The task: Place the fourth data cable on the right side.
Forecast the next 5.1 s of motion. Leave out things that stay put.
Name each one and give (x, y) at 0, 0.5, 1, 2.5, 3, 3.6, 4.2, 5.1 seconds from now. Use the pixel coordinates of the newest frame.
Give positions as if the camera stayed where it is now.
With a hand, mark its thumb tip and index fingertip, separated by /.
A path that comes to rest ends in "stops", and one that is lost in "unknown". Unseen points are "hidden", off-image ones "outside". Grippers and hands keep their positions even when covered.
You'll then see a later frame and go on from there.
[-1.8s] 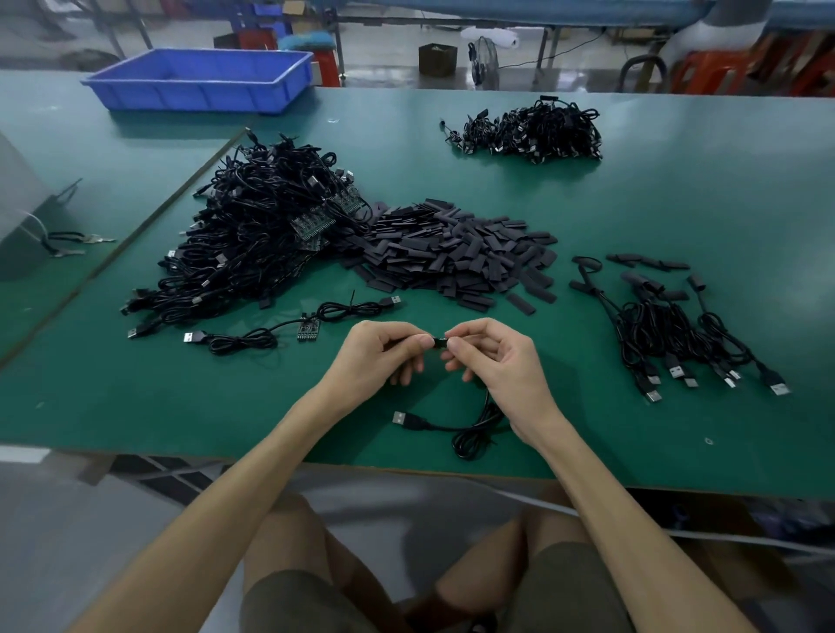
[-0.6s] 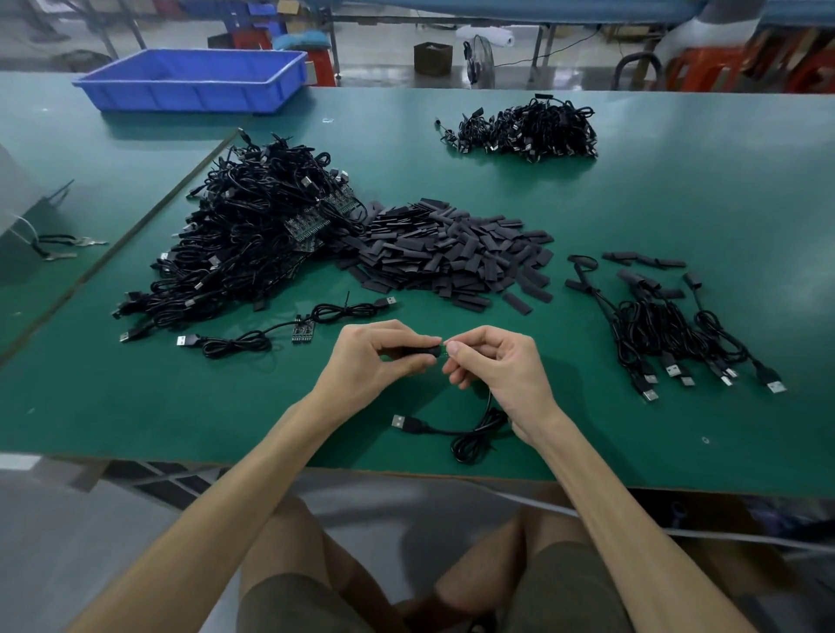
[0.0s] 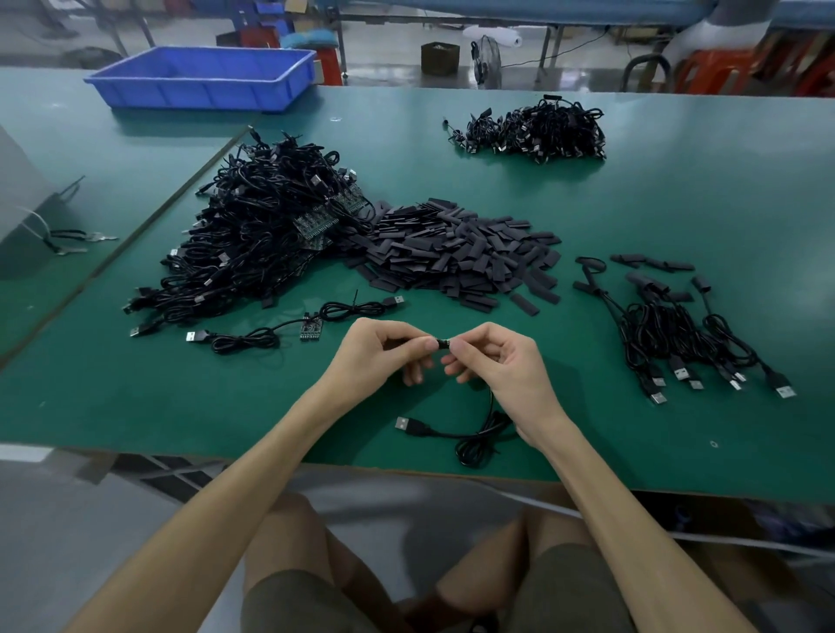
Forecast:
black coiled USB cable: (478, 435) (479, 438) (479, 440) (477, 436) (477, 433) (489, 418) (528, 324) (628, 345)
flat black protective sleeve: (431, 345) (435, 349) (434, 353) (436, 344) (437, 342) (471, 303) (512, 296) (569, 286)
left hand: (432, 341)/(435, 347) (436, 331)/(437, 365) (441, 341)/(429, 372) (431, 349)/(434, 338) (420, 333)/(434, 330) (473, 363)/(470, 362) (533, 288)/(537, 295) (630, 355)/(617, 331)
right hand: (454, 343)/(452, 348) (457, 346)/(455, 350) (450, 353)/(450, 355) (453, 348)/(455, 343) (454, 348)/(456, 342) (488, 324)/(488, 315) (486, 331)/(476, 327) (458, 357)/(448, 350)

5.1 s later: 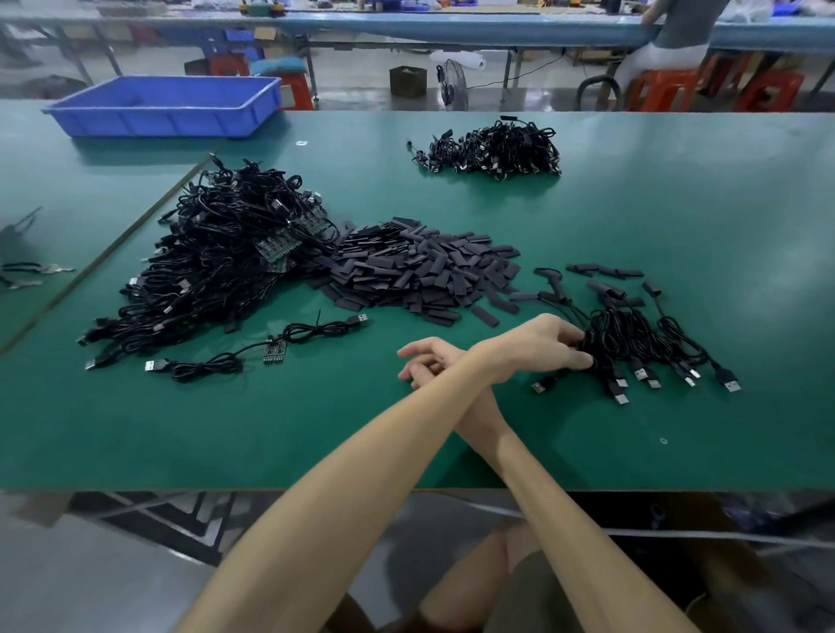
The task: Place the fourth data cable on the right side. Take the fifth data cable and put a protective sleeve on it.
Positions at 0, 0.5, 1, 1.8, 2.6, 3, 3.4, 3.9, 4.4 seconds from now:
black coiled USB cable with circuit board: (206, 368) (206, 368) (190, 365) (351, 394) (353, 410) (341, 412) (343, 402) (351, 401) (359, 408)
black bundled USB cable with circuit board: (317, 330) (317, 330) (308, 334) (410, 352) (412, 354) (405, 348) (333, 331) (363, 330) (372, 352)
left hand: (584, 359)/(573, 337) (370, 296)/(375, 285) (297, 358)/(287, 336) (388, 355)/(393, 356) (392, 360)/(398, 353) (400, 358)/(406, 345) (377, 357)/(377, 347) (375, 330)/(380, 308) (403, 356)/(402, 352)
right hand: (423, 371)/(412, 364) (423, 366)/(407, 357) (423, 364)/(409, 358) (401, 386)/(409, 353) (403, 373)/(405, 337) (398, 382)/(413, 303) (408, 367)/(405, 342) (414, 358)/(420, 344) (417, 365)/(417, 356)

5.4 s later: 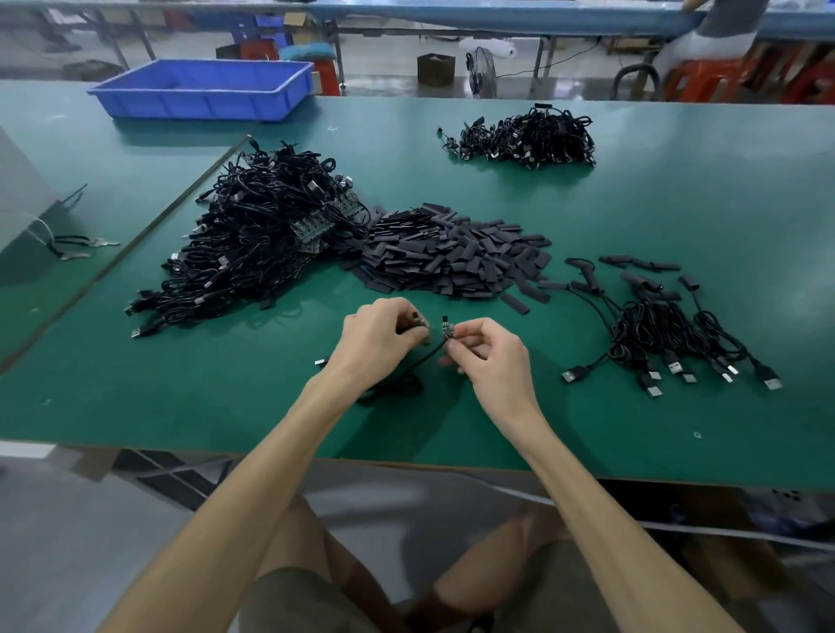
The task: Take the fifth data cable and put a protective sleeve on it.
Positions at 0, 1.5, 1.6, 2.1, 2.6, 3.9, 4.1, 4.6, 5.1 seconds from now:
black coiled USB cable with circuit board: (398, 385) (413, 359) (416, 361) (420, 367) (432, 376) (432, 409) (438, 411) stops
black bundled USB cable with circuit board: (404, 322) (310, 307) stops
left hand: (426, 328)/(421, 328) (441, 330)/(441, 305) (444, 330)/(449, 313) (462, 316)/(457, 319) (472, 279)/(448, 298) (425, 306)/(440, 303) stops
right hand: (451, 345)/(454, 340) (458, 335)/(461, 329) (460, 333)/(460, 329) (443, 336)/(453, 326) (469, 324)/(469, 323) (448, 336)/(442, 347) stops

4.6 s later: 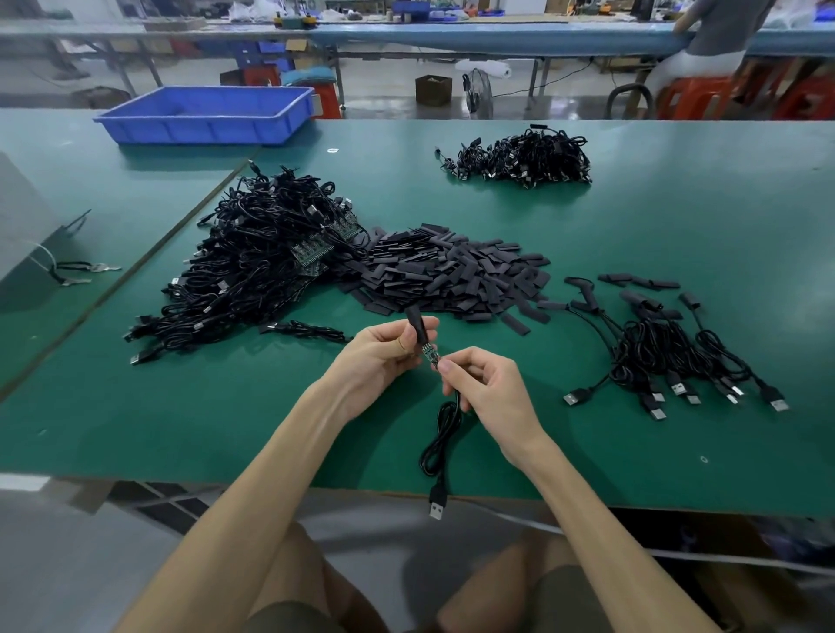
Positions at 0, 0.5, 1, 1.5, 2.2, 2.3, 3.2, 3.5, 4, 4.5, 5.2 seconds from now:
flat black protective sleeve: (417, 324) (420, 329) (422, 326) (422, 330) (428, 338) (428, 338) (424, 345) stops
left hand: (419, 329)/(437, 325) (422, 333)/(437, 326) (423, 331)/(439, 326) (423, 338)/(438, 331) (430, 347)/(443, 339) (430, 348)/(441, 338) (435, 355)/(435, 351) (436, 353)/(433, 351) (436, 352)/(434, 353) (431, 353)/(429, 351) (435, 358)/(439, 351)

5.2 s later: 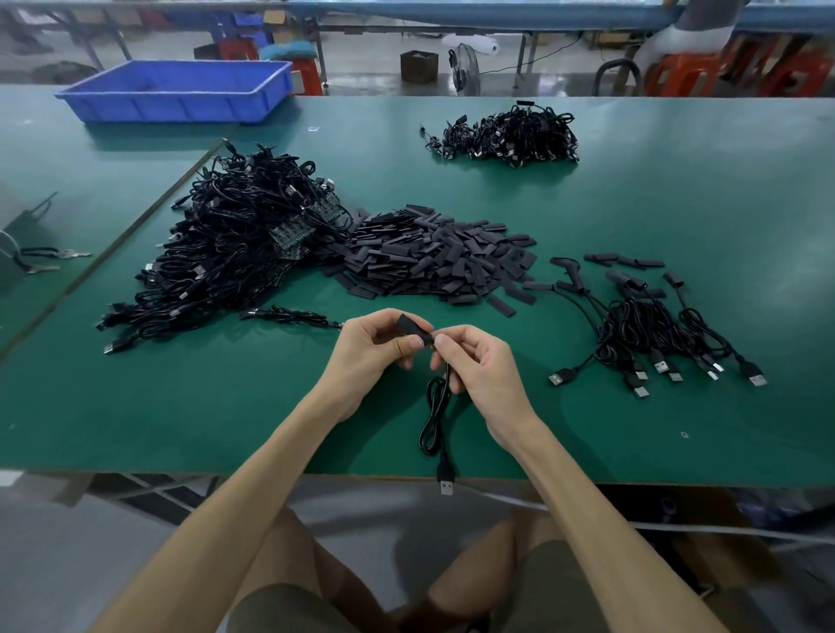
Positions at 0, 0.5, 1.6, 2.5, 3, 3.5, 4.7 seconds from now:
right hand: (440, 339)/(431, 344) (434, 344)/(432, 348) (434, 347)/(429, 354) (433, 351)/(428, 355) (436, 346)/(431, 352) (434, 345)/(430, 351) (436, 349)/(434, 363)

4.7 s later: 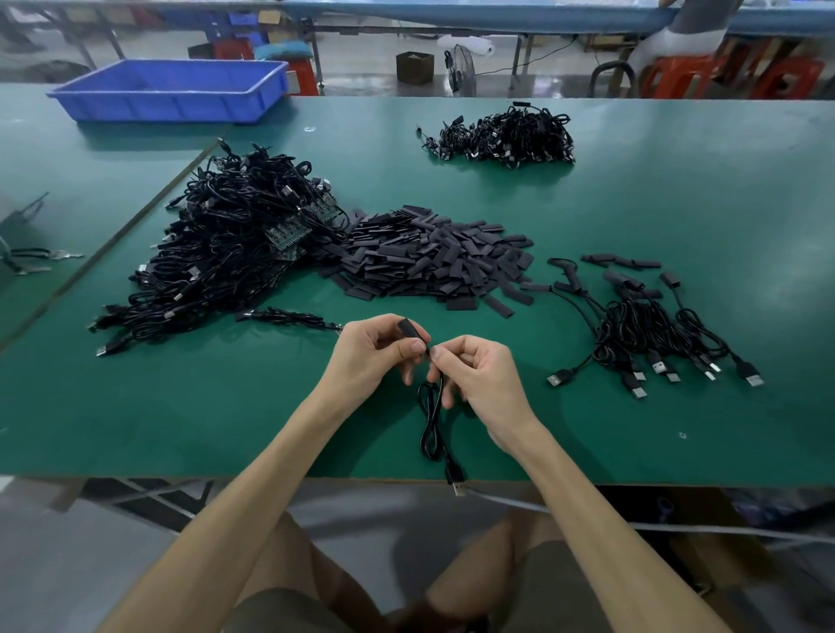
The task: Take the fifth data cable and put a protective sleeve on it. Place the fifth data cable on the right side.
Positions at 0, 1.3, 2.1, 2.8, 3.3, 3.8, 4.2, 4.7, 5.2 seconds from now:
black coiled USB cable with circuit board: (431, 420) (431, 414) (428, 386) (560, 306) (600, 341) (607, 325) stops
black bundled USB cable with circuit board: (287, 317) (287, 317) (287, 317) (287, 317) (287, 317) (287, 317) (301, 337) (408, 348) (407, 398)
flat black protective sleeve: (411, 333) (415, 335) (447, 298) (565, 240) (541, 290) (549, 288) stops
left hand: (421, 342)/(419, 345) (413, 321)/(432, 343) (426, 325)/(432, 338) (566, 300)/(544, 314) (597, 340)/(583, 346) (494, 271)/(516, 268) (328, 349)/(332, 333) (429, 338)/(427, 342) (438, 342)/(439, 355)
right hand: (435, 350)/(433, 363) (432, 345)/(434, 360) (447, 335)/(447, 339) (438, 351)/(442, 366) unknown

